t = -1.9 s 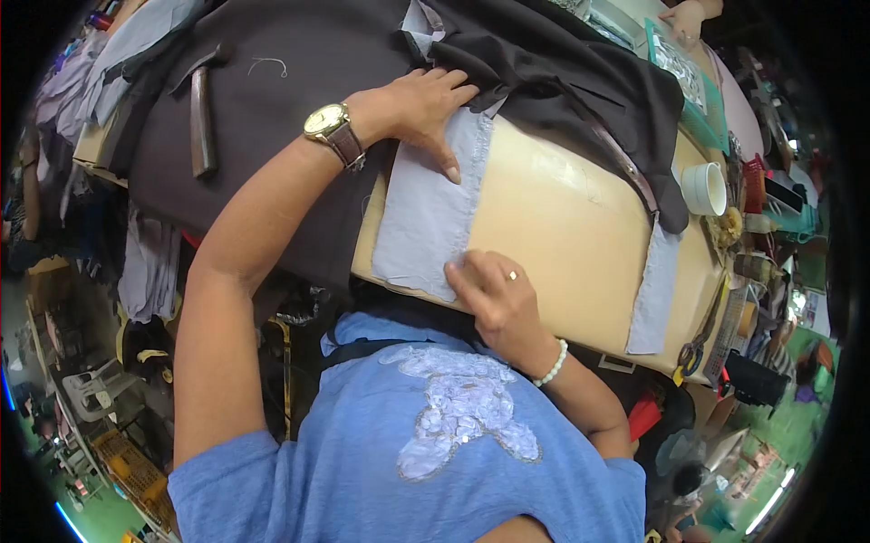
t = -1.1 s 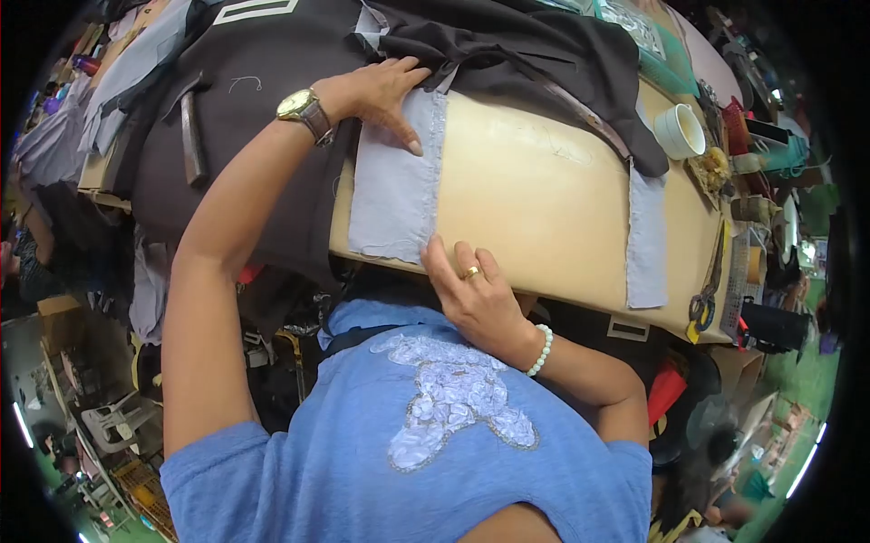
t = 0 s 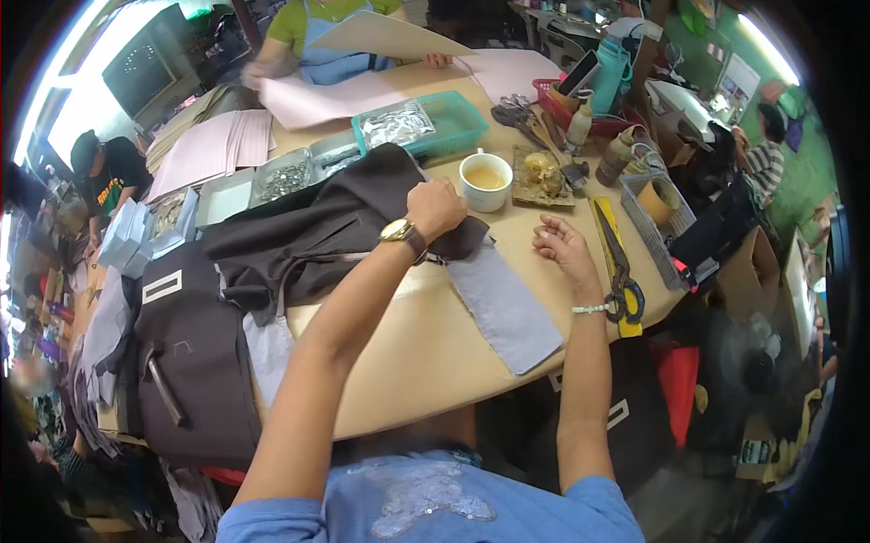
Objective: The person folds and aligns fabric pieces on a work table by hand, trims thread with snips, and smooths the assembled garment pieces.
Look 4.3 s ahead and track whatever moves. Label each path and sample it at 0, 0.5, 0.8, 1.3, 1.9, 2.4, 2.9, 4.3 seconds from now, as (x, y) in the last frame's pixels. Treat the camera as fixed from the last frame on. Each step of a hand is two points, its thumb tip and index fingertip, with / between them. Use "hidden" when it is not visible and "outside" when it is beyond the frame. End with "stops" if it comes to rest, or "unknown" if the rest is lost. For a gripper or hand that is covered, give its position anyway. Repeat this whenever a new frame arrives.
dark fabric piece with light grey lining: (333, 224) (327, 231) (326, 229) (298, 223) (242, 211) (238, 228) (300, 232) (332, 280)
left hand: (459, 199)/(440, 200) (426, 206)/(435, 181) (371, 162)/(377, 165) unknown

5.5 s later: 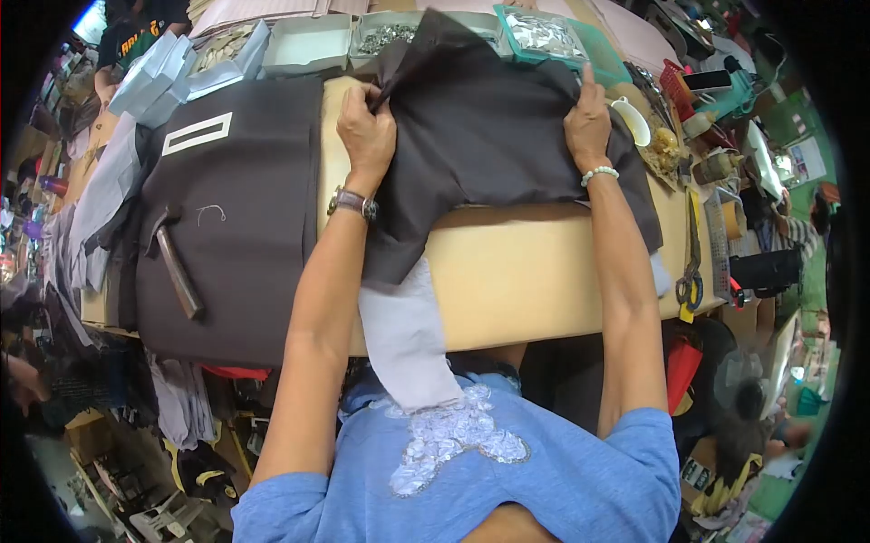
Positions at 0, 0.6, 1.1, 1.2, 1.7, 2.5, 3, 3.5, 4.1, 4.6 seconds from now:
dark fabric piece with light grey lining: (483, 136) (479, 114) (488, 98) (482, 107) (484, 121) (511, 115) (501, 112) (507, 110) (504, 113) hidden
left hand: (383, 99)/(377, 94) (384, 79)/(382, 68) (432, 183)/(422, 133) (423, 221)/(416, 171) (392, 200)/(408, 185) (391, 237)/(399, 174) stops
right hand: (581, 102)/(587, 63) (504, 158)/(493, 114) (524, 147)/(504, 100) (514, 157)/(494, 108) (469, 235)/(487, 180) (658, 130)/(679, 114) (594, 147)/(604, 106) (560, 108)/(586, 75) (606, 115)/(636, 116) (668, 142)/(657, 124)

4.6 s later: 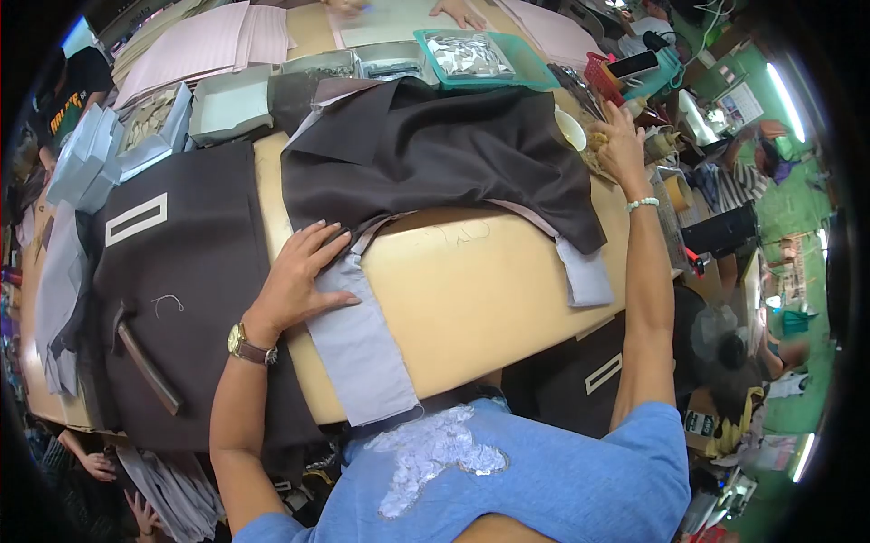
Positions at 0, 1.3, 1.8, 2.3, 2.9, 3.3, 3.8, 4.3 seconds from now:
right hand: (604, 140)/(591, 124) (399, 266)/(351, 259) (394, 273)/(355, 263) (393, 276)/(356, 263) (392, 276)/(358, 262) (386, 275)/(354, 268) (383, 288)/(354, 278) (387, 297)/(358, 289)

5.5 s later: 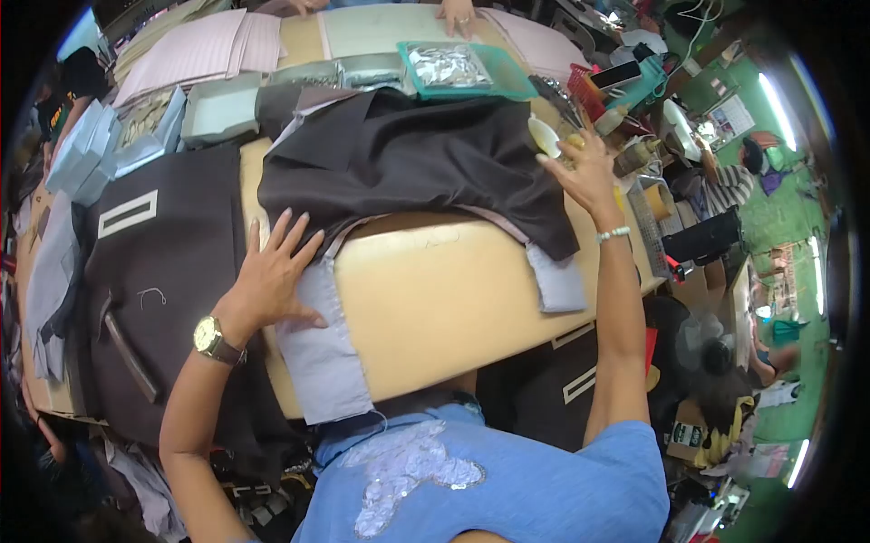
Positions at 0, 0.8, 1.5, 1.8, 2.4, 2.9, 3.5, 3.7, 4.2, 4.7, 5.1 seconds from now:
dark fabric piece with light grey lining: (421, 156) (400, 164) (342, 182) (337, 180) (333, 188) (351, 184) (436, 168) (439, 166) (395, 153) (372, 137) (365, 146)
left hand: (318, 327)/(316, 232) (339, 381)/(311, 306) (321, 372)/(305, 292) (315, 368)/(306, 292) (313, 363)/(306, 290) (313, 363)/(305, 293) (488, 276)/(511, 253) (509, 237)/(542, 220) (457, 181)/(476, 153) (462, 113)/(478, 88) (451, 182)/(477, 158)
right hand: (541, 163)/(560, 145) (571, 155)/(564, 148) (356, 311)/(327, 309) (358, 351)/(331, 349) (358, 384)/(334, 383) (370, 389)/(340, 383) (561, 294)/(597, 271) (561, 294)/(590, 269) (516, 286)/(542, 242) (583, 181)/(602, 152) (531, 279)/(548, 248)

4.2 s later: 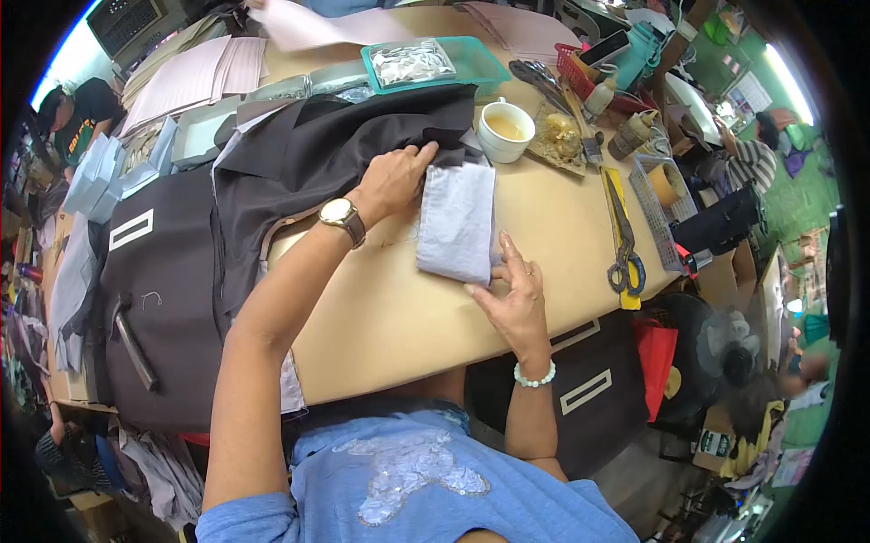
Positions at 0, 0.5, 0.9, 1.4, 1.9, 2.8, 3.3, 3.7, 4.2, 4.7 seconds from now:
dark fabric piece with light grey lining: (340, 156) (295, 146) (315, 153) (322, 160) (318, 164) (322, 158) (314, 153) stops
left hand: (415, 177)/(433, 146) (400, 106)/(411, 78) (410, 179)/(436, 151) (437, 163)/(425, 154) (436, 174)/(423, 154) (416, 174)/(435, 150) (408, 185)/(431, 153) stops
right hand: (475, 284)/(504, 234) (519, 154)/(546, 118) (498, 276)/(517, 241) (501, 139)/(525, 118) (541, 122)/(532, 112) (468, 215)/(479, 173) (454, 219)/(434, 193) (452, 219)/(433, 199) (452, 216)/(430, 195) (460, 234)/(438, 228)

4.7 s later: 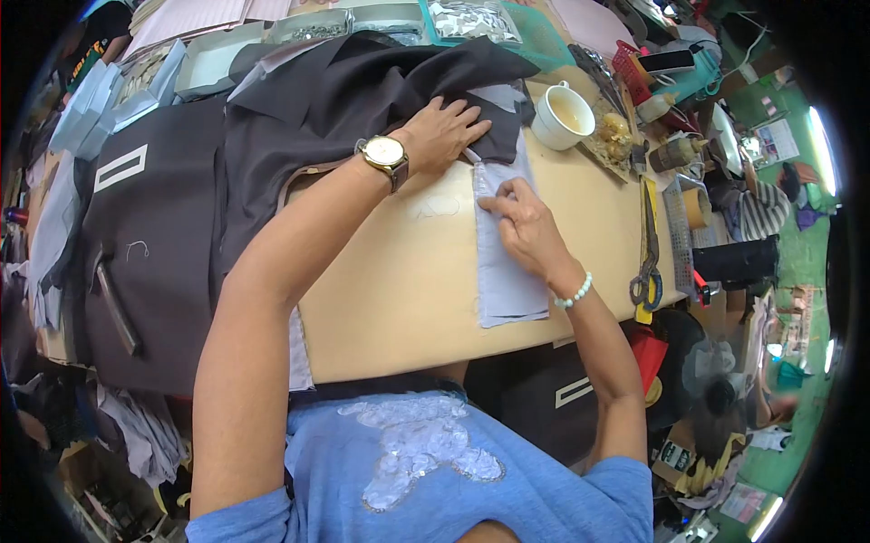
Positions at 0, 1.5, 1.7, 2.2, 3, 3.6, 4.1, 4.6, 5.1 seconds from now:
dark fabric piece with light grey lining: (353, 98) (333, 106) (332, 105) (333, 107) (332, 110) (349, 85) (230, 68) (44, 136) (58, 179)
dark fabric piece with light grey lining: (57, 224) (57, 224) (57, 224) (57, 224) (57, 224) (57, 224) (57, 224) (57, 224) (40, 270)
left hand: (454, 145)/(485, 122) (450, 142)/(486, 121) (449, 144)/(486, 121) (449, 143)/(487, 121) (461, 147)/(483, 119) (362, 139)/(390, 91) (121, 10)/outside unknown
right hand: (507, 220)/(484, 207) (515, 274)/(495, 243) (508, 288)/(489, 256) (511, 319)/(501, 286) (510, 328)/(492, 293) (545, 324)/(564, 293) (449, 329)/(489, 285) (433, 313)/(471, 273) (427, 308)/(452, 273)

